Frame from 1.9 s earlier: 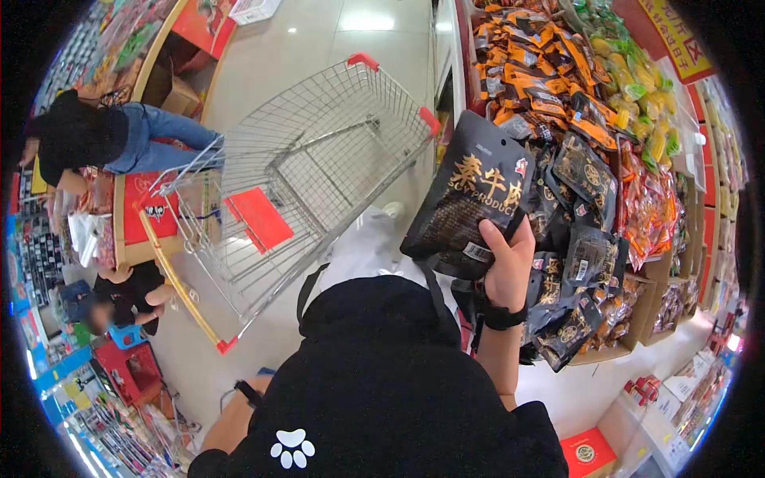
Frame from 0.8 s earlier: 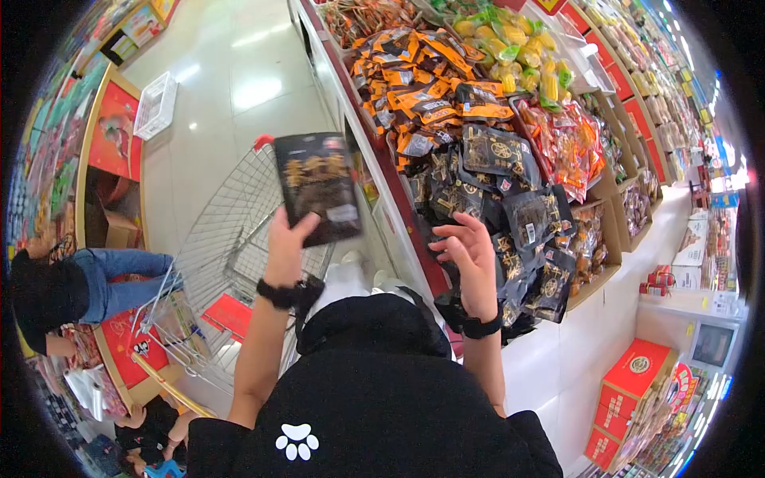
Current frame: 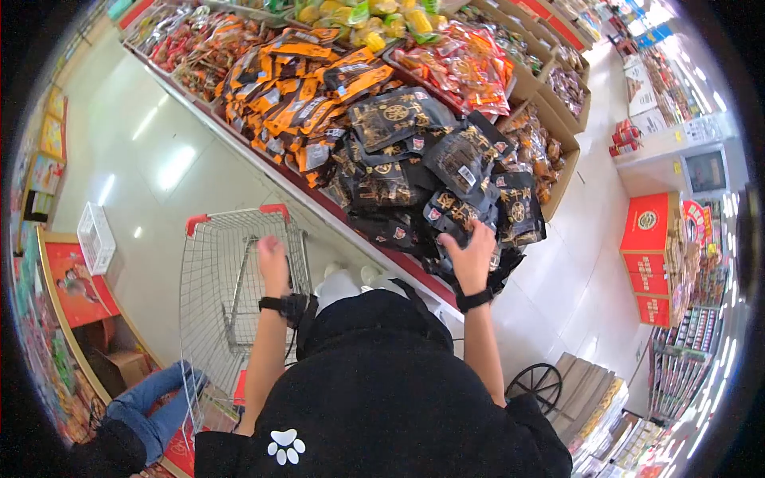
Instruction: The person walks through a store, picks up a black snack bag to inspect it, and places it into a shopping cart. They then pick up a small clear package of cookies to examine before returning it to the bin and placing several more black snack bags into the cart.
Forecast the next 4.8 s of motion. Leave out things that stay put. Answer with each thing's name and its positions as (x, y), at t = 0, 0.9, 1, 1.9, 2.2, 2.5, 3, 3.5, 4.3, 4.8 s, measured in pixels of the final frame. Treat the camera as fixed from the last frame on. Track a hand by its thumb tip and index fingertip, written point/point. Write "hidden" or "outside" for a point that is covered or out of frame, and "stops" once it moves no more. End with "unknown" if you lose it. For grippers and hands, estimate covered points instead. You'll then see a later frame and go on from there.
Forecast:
black snack bag with gold lettering: (459, 220) (493, 247) (486, 238) (360, 228) (333, 240) (358, 218) (335, 242) (247, 264) (258, 257) (258, 257)
black snack bag with gold lettering: (460, 161) (460, 161) (460, 161) (460, 161) (460, 161) (460, 161) (460, 161) (460, 161) (473, 161) (352, 232)
left hand: (279, 244)/(274, 239) (430, 256)/(422, 229) (418, 253)/(424, 245) (336, 268)/(334, 247) (299, 269)/(298, 249) (323, 293)/(316, 266) (319, 285)/(315, 262) (241, 281)/(239, 269) (313, 246)/(315, 234) (353, 278)/(328, 240)
right hand: (447, 236)/(474, 221) (502, 270)/(507, 268) (495, 273)/(501, 275) (379, 273)/(377, 271) (369, 285)/(365, 244) (382, 238)/(375, 218) (363, 247)/(352, 229) (412, 234)/(408, 227) (471, 183)/(470, 183) (393, 285)/(376, 266)

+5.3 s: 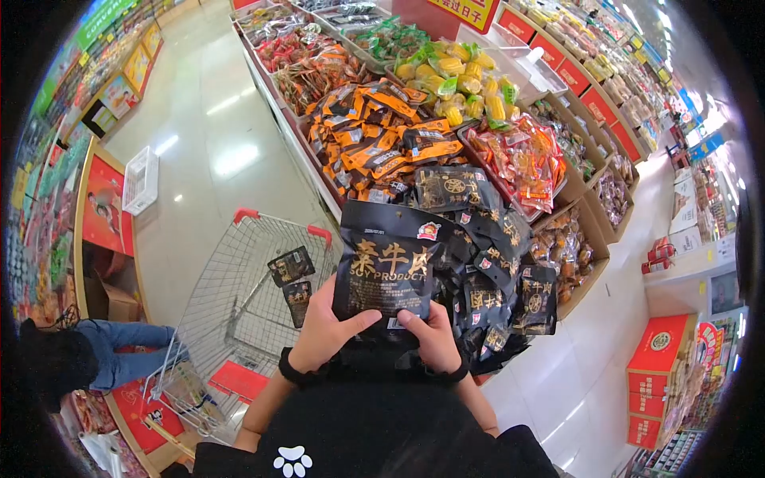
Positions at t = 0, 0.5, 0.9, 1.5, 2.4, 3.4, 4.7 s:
black snack bag with gold lettering: (390, 270) (349, 262) (281, 274) (294, 294) (294, 311) stops
black snack bag with gold lettering: (424, 243) (424, 243) (424, 243) (424, 243) (429, 251) (397, 262) (297, 274)
left hand: (380, 317)/(365, 273) (341, 296)/(334, 264) (273, 287)/(274, 286) (284, 278)/(290, 282) (406, 290)/(398, 253) (367, 289)/(360, 256) (277, 268)/(271, 263)
right hand: (400, 316)/(392, 304) (395, 295)/(394, 281) (439, 269)/(447, 267) (445, 264)/(443, 265) (476, 322)/(481, 317) (429, 345)/(433, 343) (512, 280)/(507, 287)

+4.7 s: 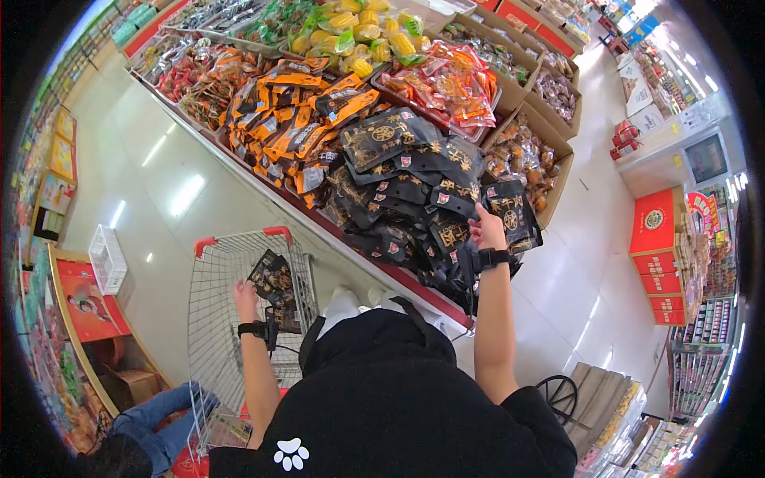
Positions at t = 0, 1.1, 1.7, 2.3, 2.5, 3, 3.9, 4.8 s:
black snack bag with gold lettering: (458, 196) (382, 287) (362, 247) (355, 267) (338, 268) (251, 280) (250, 286) (250, 286)
black snack bag with gold lettering: hidden hidden (451, 237) (451, 237) (451, 237) (451, 237) (466, 238) (377, 262)
left hand: (249, 282)/(243, 280) (384, 301)/(379, 269) (370, 304)/(362, 283) (319, 292)/(316, 297) (301, 285)/(299, 288) (239, 292)/(240, 294) (299, 248)/(287, 227) (347, 262)/(355, 261)
right hand: (477, 205)/(475, 214) (412, 289)/(412, 279) (371, 266)/(370, 243) (374, 269)/(365, 249) (366, 261)/(353, 237) (392, 264)/(391, 248) (497, 244)/(497, 246) (548, 330)/(526, 334)

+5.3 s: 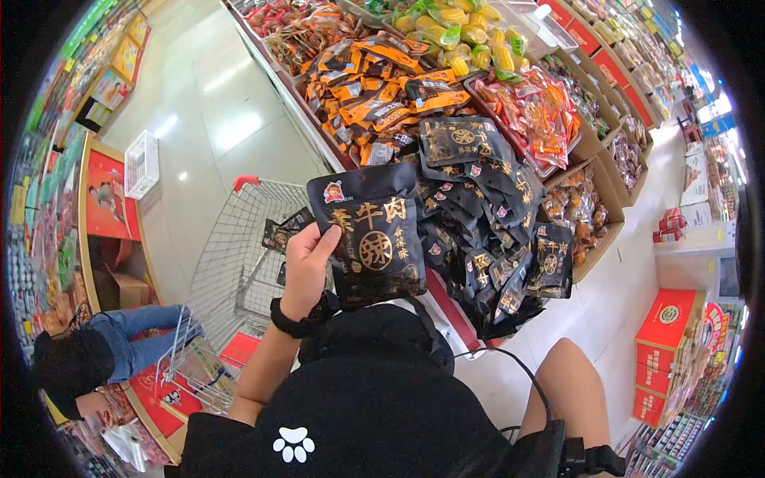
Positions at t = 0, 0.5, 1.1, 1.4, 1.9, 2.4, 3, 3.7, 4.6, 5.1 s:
black snack bag with gold lettering: (371, 235) (361, 231) (359, 233) (348, 231) (271, 237) (282, 242) stops
black snack bag with gold lettering: (551, 261) (551, 261) (551, 261) (551, 261) (551, 261) (551, 261) (559, 250) (396, 235) (377, 237) (366, 239)
left hand: (335, 229)/(350, 226) (326, 226)/(339, 221) (311, 227)/(324, 224) (297, 227)/(311, 224) (258, 241)/(262, 245) (275, 225)/(268, 217) (364, 225)/(371, 215) (397, 254)/(392, 226) unknown

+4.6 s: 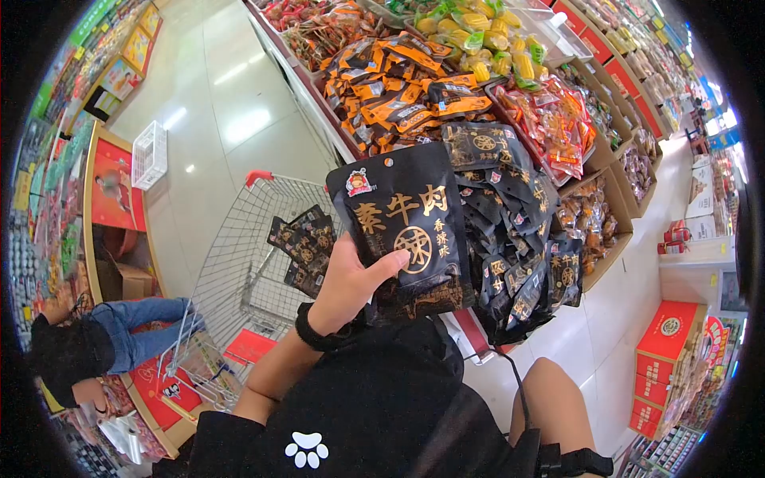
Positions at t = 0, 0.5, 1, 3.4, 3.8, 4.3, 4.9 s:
black snack bag with gold lettering: (405, 241) (394, 242) (280, 235) (291, 239) stops

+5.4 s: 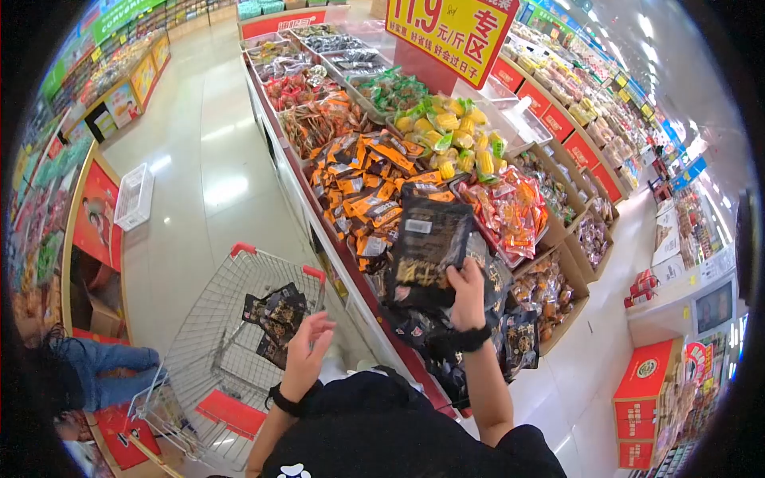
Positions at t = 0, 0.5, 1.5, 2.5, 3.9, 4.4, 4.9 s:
black snack bag with gold lettering: (427, 252) (370, 313) (387, 305) (365, 323) hidden hidden (261, 318)
left hand: (328, 334)/(325, 316) (359, 342)/(359, 325) (355, 342)/(347, 316) (341, 336)/(344, 315) unknown
right hand: (449, 268)/(452, 263) (400, 331)/(398, 325) (397, 333)/(395, 318) (425, 322)/(453, 293) unknown

